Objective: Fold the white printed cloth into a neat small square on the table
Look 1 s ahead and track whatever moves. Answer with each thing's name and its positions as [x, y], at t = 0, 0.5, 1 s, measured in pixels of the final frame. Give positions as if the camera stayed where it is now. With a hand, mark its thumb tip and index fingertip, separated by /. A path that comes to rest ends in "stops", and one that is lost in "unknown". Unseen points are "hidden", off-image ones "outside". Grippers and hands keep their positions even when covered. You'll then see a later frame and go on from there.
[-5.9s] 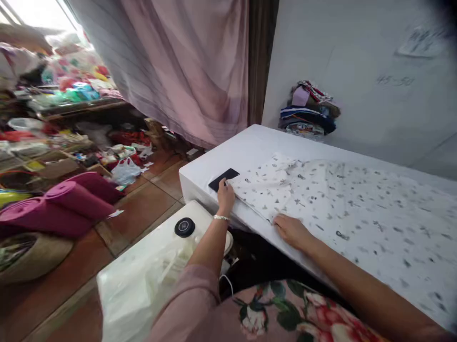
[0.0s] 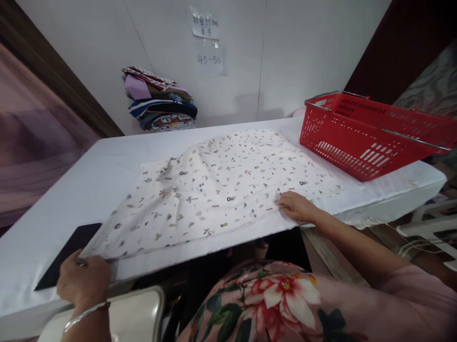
right hand: [283, 209]/[277, 208] [274, 214]/[268, 214] [269, 217]/[262, 218]

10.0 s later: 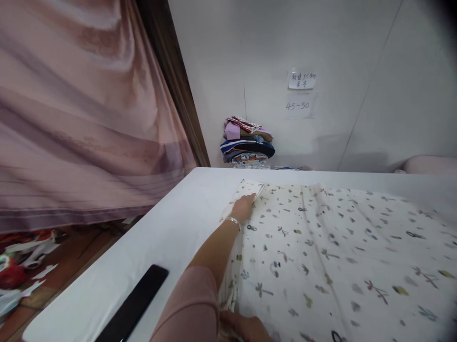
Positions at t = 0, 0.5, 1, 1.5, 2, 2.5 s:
white printed cloth: [339, 252] [336, 252] [334, 251] [333, 251] [333, 275] [325, 297]
left hand: [250, 205]/[255, 195] [251, 197]/[252, 196] [233, 192]/[232, 196] [234, 208]/[234, 212] outside/[224, 315] [210, 339]/[217, 316]

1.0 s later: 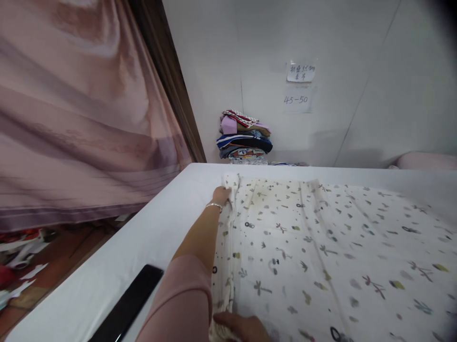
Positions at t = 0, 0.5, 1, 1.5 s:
white printed cloth: [332, 247] [332, 249] [334, 274] [326, 298]
left hand: [229, 189]/[229, 193] [231, 206]/[231, 209] outside/[221, 317] [207, 341]/[213, 318]
right hand: outside/[214, 317] outside/[219, 311] [231, 327]/[231, 277] [194, 329]/[203, 283]

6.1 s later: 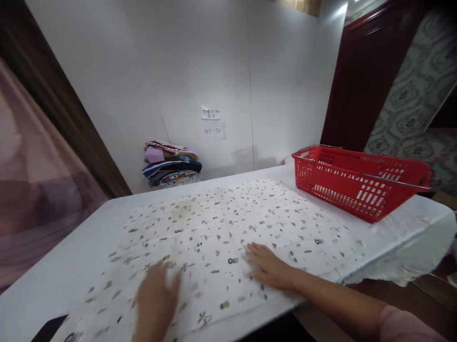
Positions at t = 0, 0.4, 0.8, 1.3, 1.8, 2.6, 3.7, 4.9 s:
white printed cloth: [218, 237] [221, 243] [225, 239] [218, 231] [219, 226] [221, 230] [230, 226] [218, 234]
left hand: [172, 276]/[166, 266] [222, 277]/[219, 257] [232, 238]/[227, 226] [231, 239]/[227, 222] [229, 240]/[227, 221] [231, 240]/[228, 224] [220, 271]/[212, 254] outside
right hand: [251, 275]/[245, 253] [310, 225]/[310, 218] [281, 209]/[282, 202] [273, 195]/[276, 191] [270, 189]/[274, 186] [247, 195]/[249, 189] [228, 260]/[223, 246] [214, 330]/[207, 327]

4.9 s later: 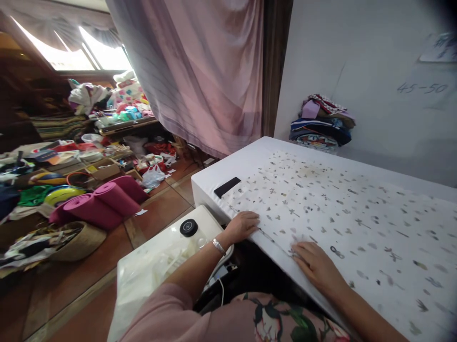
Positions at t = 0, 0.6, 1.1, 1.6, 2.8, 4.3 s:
white printed cloth: [343, 211] [348, 209] [347, 210] [347, 211] [355, 221] [347, 206]
left hand: [259, 228]/[261, 224] [257, 225]/[260, 225] [258, 226]/[262, 226] [257, 227]/[258, 227] [231, 208]/[236, 207] [349, 293]/[349, 290]
right hand: [295, 257]/[289, 250] [289, 252]/[287, 252] [288, 249]/[285, 252] [284, 253]/[280, 249] [283, 247]/[281, 250] outside

